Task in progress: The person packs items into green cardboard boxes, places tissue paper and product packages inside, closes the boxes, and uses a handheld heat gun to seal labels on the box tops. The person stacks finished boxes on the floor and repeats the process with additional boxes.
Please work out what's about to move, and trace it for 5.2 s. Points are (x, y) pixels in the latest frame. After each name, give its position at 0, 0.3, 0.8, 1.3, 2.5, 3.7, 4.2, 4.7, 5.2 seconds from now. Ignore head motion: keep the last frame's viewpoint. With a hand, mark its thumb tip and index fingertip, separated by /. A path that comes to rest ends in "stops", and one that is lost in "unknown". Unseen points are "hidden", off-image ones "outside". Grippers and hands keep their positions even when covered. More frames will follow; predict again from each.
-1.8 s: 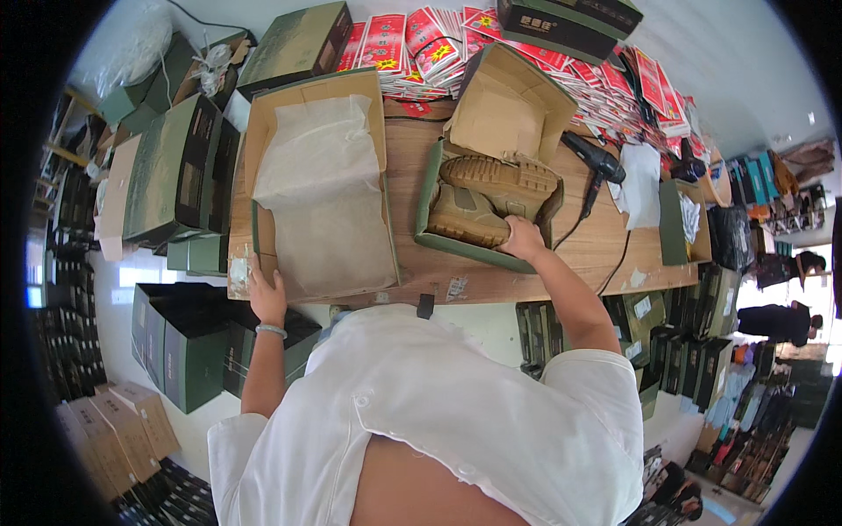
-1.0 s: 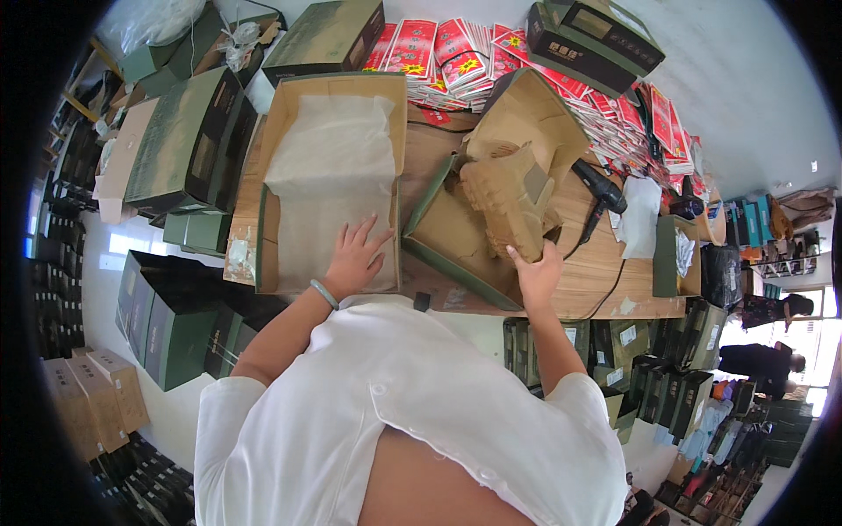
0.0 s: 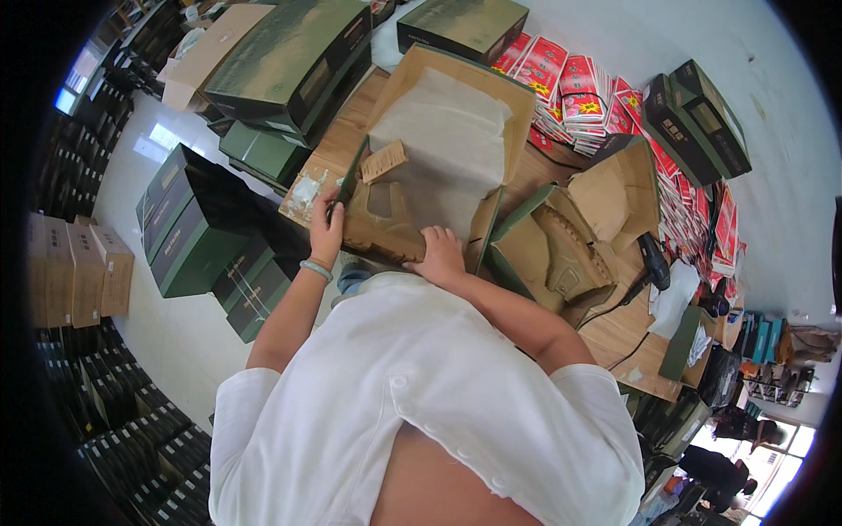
tan boot: (382, 217) (386, 220) (391, 223) (393, 223) (400, 234) (389, 222) (393, 236) stops
tan boot: (572, 252) (572, 252) (572, 252) (572, 252) (573, 242) (511, 209) (421, 197) stops
left hand: (339, 205)/(336, 190) (357, 215)/(358, 206) (362, 221)/(363, 213) (363, 222)/(365, 216) (371, 223)/(380, 207) (400, 262)/(416, 230) (397, 257)/(400, 244) (398, 255)/(396, 249) (393, 231)/(397, 209)
right hand: (408, 266)/(423, 236) (404, 254)/(420, 234) (380, 167)/(386, 163) (402, 191)/(404, 193) (570, 257)/(588, 249) (526, 214)/(549, 210) (417, 189)/(441, 181) (420, 192)/(439, 180) (417, 231)/(419, 210)

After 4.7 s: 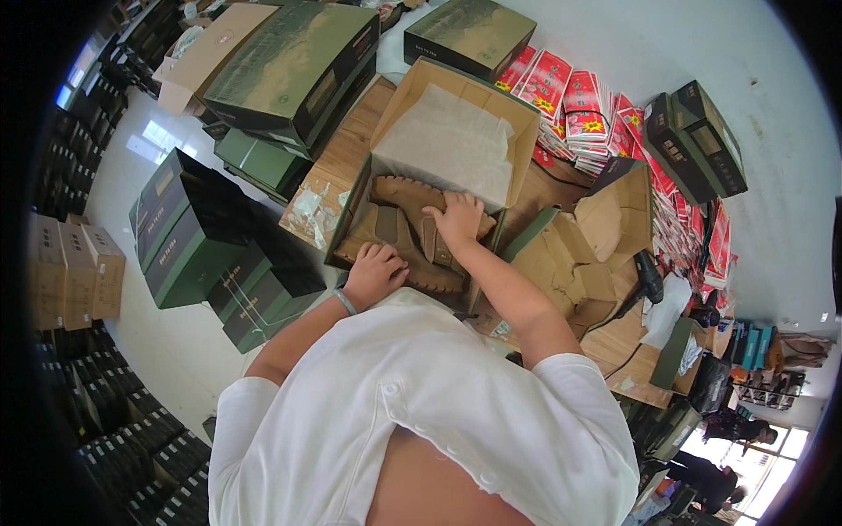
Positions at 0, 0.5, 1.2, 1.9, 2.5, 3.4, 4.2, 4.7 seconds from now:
white tissue paper sheet: (445, 145) (445, 145) (440, 147) (440, 139) (419, 223) (414, 230) (410, 223) (410, 223)
left hand: (404, 273)/(402, 267) (399, 248)/(403, 226) (383, 244)/(387, 232) (384, 243)/(389, 231) (375, 180)/(360, 179) (380, 276)/(371, 265) (336, 246)/(326, 237) (300, 222)/(316, 221)
right hand: (425, 209)/(444, 197) (421, 248)/(423, 227) (489, 149)/(503, 146) (486, 127)/(491, 122) (465, 293)/(454, 275) (432, 301)/(433, 289) (497, 170)/(496, 174) (505, 210)/(505, 193)

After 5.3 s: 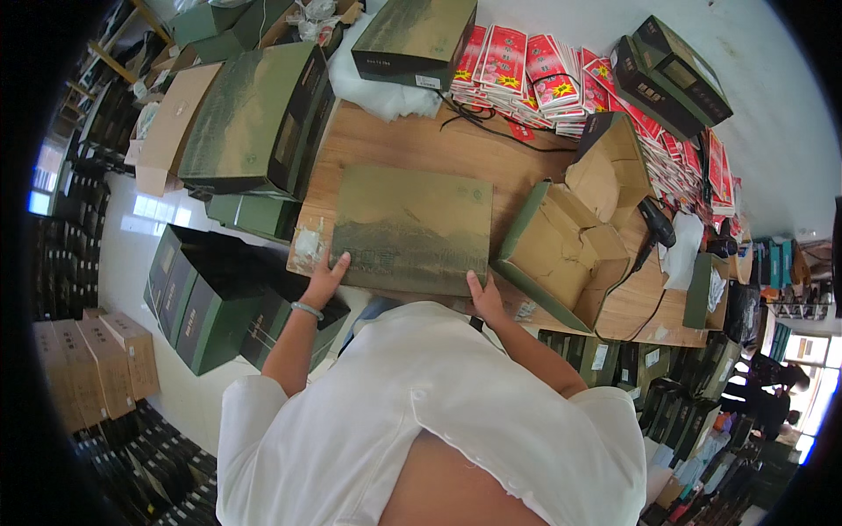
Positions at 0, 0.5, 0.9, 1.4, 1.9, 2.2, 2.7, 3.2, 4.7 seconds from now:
intact green shoebox: (413, 230) (387, 178) (322, 144) (325, 153) stops
torn green shoebox with labels: (576, 230) (576, 230) (576, 230) (567, 217) (559, 211) (553, 239) (561, 245) (542, 235) (565, 215)
left hand: (349, 256)/(334, 239) (312, 216)/(318, 216) (309, 223)/(317, 219) (482, 260)/(469, 242) (466, 277)/(461, 250) (468, 255)/(454, 242) (513, 242)/(503, 229) (477, 234)/(468, 225) (524, 284)/(545, 217)
right hand: (469, 274)/(479, 269) (411, 265)/(441, 223) (301, 247)/(301, 198) (622, 228)/(629, 230) (604, 198)/(604, 202) (616, 242)/(616, 234) (605, 292)/(585, 288) (587, 287)/(576, 283) (647, 246)/(646, 248)

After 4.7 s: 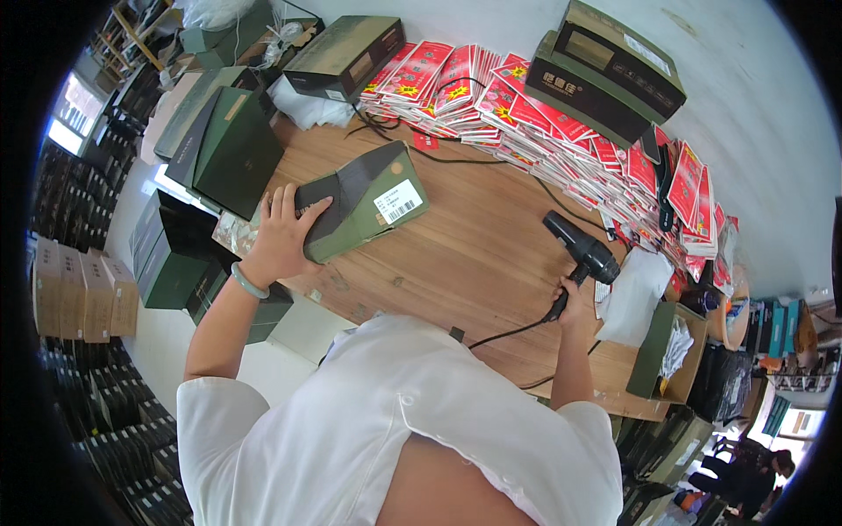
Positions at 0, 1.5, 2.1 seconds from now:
torn green shoebox with labels: (358, 201) (269, 184) (264, 178)
black hair dryer: (583, 250) (420, 273) (430, 293)
left hand: (316, 267)/(327, 199) (302, 241)/(322, 184) (302, 235)/(320, 175)
right hand: (566, 277)/(566, 280) (403, 331)/(430, 330) (406, 353)/(432, 345)

